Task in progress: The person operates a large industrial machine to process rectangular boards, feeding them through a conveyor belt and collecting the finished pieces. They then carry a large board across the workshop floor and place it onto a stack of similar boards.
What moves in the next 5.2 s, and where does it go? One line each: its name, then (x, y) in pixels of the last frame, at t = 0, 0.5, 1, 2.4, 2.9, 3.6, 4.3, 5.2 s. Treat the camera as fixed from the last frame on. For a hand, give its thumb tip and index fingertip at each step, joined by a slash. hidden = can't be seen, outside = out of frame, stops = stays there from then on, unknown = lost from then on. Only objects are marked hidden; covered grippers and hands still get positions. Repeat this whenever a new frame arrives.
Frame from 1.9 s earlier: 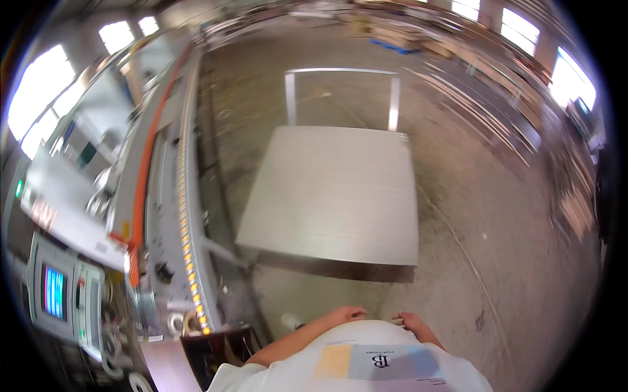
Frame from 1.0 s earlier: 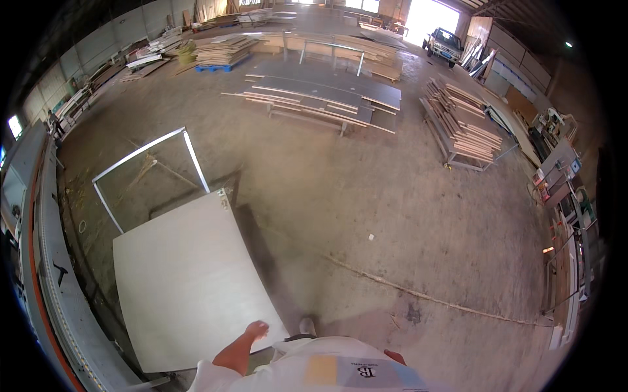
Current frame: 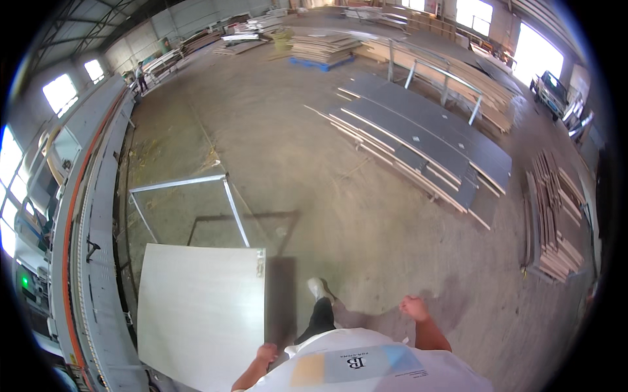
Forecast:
metal cart with flat light top: (201, 312) (201, 312) (186, 228) (190, 137) (192, 114) (192, 84) (190, 72) (202, 64)
left hand: (278, 350)/(280, 350) (251, 247)/(253, 249) (215, 192)/(213, 201) (234, 135)/(232, 137) (223, 113)/(226, 112) (211, 87)/(214, 86) (210, 75)/(211, 76) (213, 65)/(211, 66)
right hand: (401, 304)/(401, 307) (382, 255)/(379, 256) (344, 182)/(344, 185) (278, 97)/(279, 99) (271, 80)/(272, 82) (267, 77)/(267, 79) (263, 62)/(263, 64) (253, 48)/(253, 50)

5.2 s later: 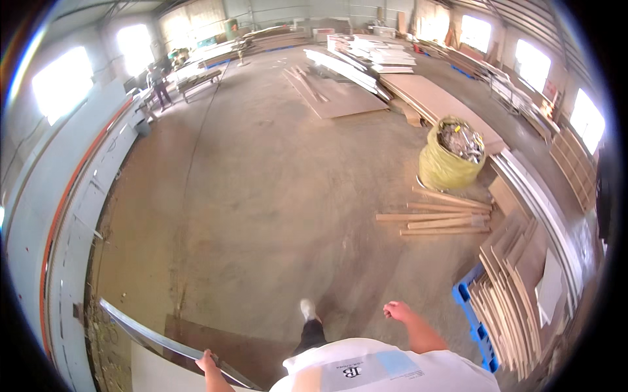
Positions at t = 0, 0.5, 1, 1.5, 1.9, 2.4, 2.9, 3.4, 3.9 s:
metal cart with flat light top: (165, 372) (172, 306) (189, 232) (206, 174) (218, 140) (229, 117) (235, 100) (238, 86) (241, 81)
left hand: (208, 354)/(204, 355) (221, 272)/(215, 277) (239, 213)/(232, 219) (239, 165)/(238, 169) (249, 139)/(247, 144) (259, 119)/(256, 123) (255, 101)/(251, 105) (254, 90)/(251, 92) (256, 84)/(251, 86)
right hand: (385, 309)/(384, 314) (374, 264)/(374, 269) (358, 187)/(359, 191) (341, 144)/(342, 148) (332, 133)/(333, 137) (315, 99)/(316, 101) (314, 96)/(315, 98) (300, 86)/(301, 88) (291, 71)/(291, 72)

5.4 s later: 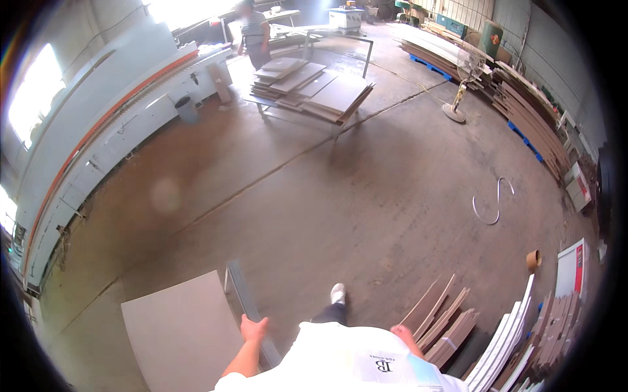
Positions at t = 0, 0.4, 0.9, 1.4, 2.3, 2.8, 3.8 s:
metal cart with flat light top: (185, 335) (217, 297) (268, 251) (353, 136) stops
left hand: (265, 319)/(248, 314) (302, 267)/(281, 266) (340, 231)/(317, 230) (377, 163)/(369, 161) (396, 125)/(390, 129) (397, 107)/(395, 110) (393, 60)/(391, 62)
right hand: (393, 326)/(391, 328) (418, 297)/(416, 299) (444, 227)/(442, 229) (448, 188)/(447, 191) (455, 133)/(454, 135) (444, 105)/(443, 107) (421, 67)/(421, 68)

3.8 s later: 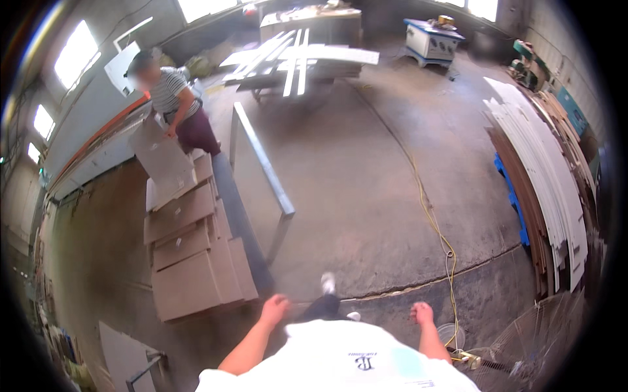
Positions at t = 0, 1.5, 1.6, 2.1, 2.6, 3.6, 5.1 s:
metal cart loaded with stacked boards: (196, 240) (205, 189) (204, 183) (191, 182) (183, 175) (181, 188) (183, 194)
left hand: (287, 301)/(288, 298) (273, 190)/(268, 202) (269, 186)/(269, 197) (265, 188)/(272, 196) (266, 195)/(272, 202) (267, 202)/(271, 209) (270, 201)/(275, 210)
right hand: (413, 305)/(412, 306) (363, 130)/(363, 133) (356, 137)/(356, 139) (290, 123)/(291, 126) (242, 126)/(240, 127) (240, 135)/(240, 137) (248, 134)/(244, 137)

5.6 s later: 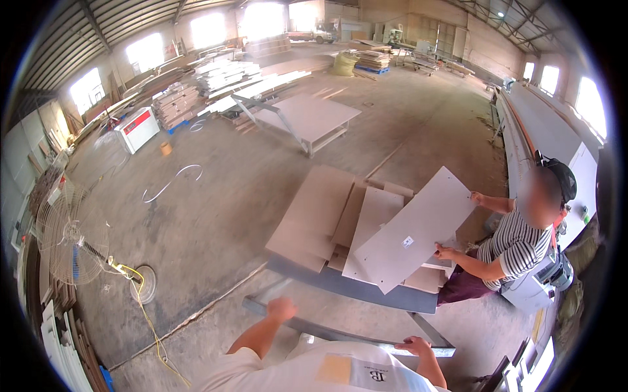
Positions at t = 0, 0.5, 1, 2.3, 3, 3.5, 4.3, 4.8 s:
right hand: (396, 347)/(406, 342) (396, 347)/(406, 341) (395, 347)/(407, 341) (384, 345)/(396, 334) (384, 348)/(393, 342) (384, 349)/(394, 343) (383, 350)/(395, 344) (381, 355)/(391, 345)

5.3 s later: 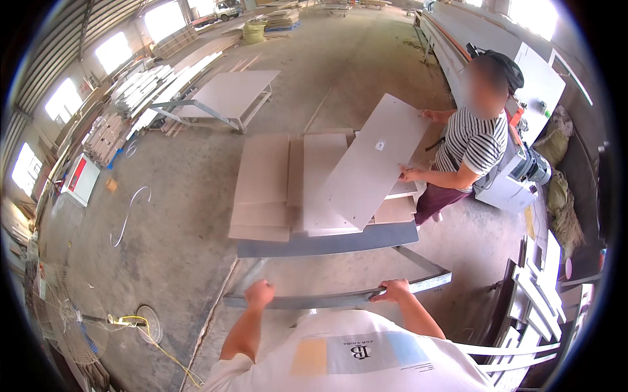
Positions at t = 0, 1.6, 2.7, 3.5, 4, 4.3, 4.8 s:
metal cart loaded with stacked boards: (324, 191) (305, 177) (295, 123) (308, 79) (325, 60) (333, 51) (342, 41)
left hand: (270, 286)/(267, 288) (249, 295)/(246, 297) (216, 182)/(211, 184) (252, 109)/(247, 114) (269, 83)/(265, 85) (284, 70)/(281, 72) (307, 57)/(305, 58)
right hand: (372, 302)/(381, 289) (385, 288)/(386, 291) (326, 223)/(328, 222) (325, 130)/(331, 132) (332, 89)/(334, 91) (342, 72)/(343, 74) (360, 60)/(361, 61)

